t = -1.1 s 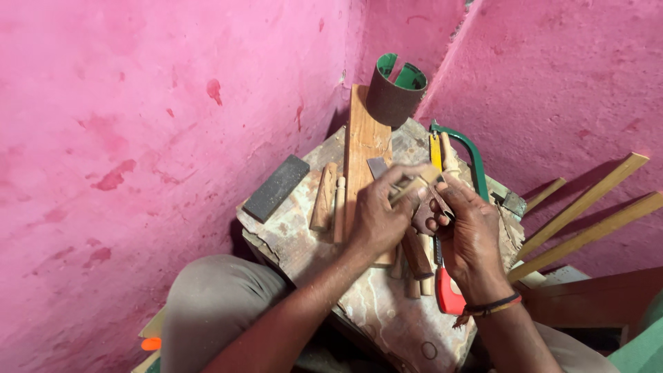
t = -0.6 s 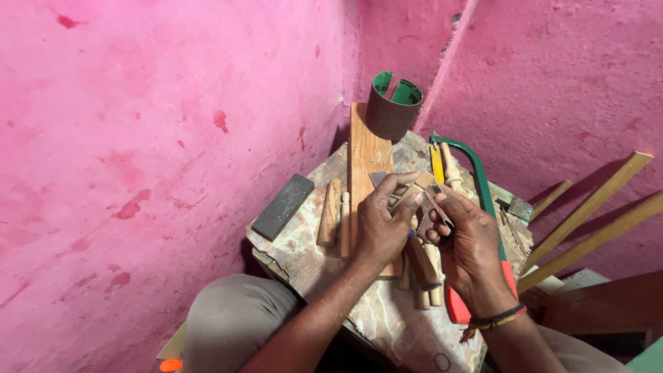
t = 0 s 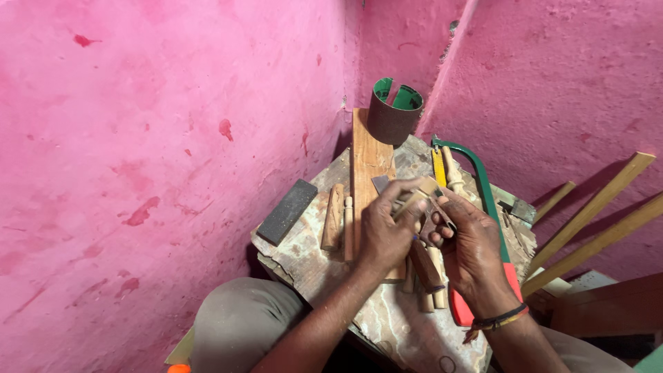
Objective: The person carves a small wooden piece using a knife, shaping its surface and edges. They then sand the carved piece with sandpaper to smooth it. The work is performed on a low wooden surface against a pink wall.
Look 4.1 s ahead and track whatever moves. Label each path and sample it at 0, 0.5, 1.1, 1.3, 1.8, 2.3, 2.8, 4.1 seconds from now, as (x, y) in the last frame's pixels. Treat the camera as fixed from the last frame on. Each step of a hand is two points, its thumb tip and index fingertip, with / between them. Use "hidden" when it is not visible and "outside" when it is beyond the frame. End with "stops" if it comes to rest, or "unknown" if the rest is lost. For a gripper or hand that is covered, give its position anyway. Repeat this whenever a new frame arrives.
small carved wooden peg: (416, 197) (416, 196) (413, 197) (423, 205) (420, 206) (416, 198) (416, 199) (412, 209)
left hand: (425, 205)/(421, 189) (424, 204)/(422, 183) (424, 205)/(423, 185) (424, 212)/(424, 196) (423, 211)/(422, 191) (422, 203)/(419, 189) (421, 204)/(419, 190) (409, 196)/(419, 192)
right hand: (445, 202)/(438, 191) (446, 205)/(440, 196) (447, 208)/(440, 198) (446, 205)/(438, 199) (443, 209)/(435, 200) (443, 207)/(436, 198) (444, 206)/(436, 200) (464, 201)/(460, 203)

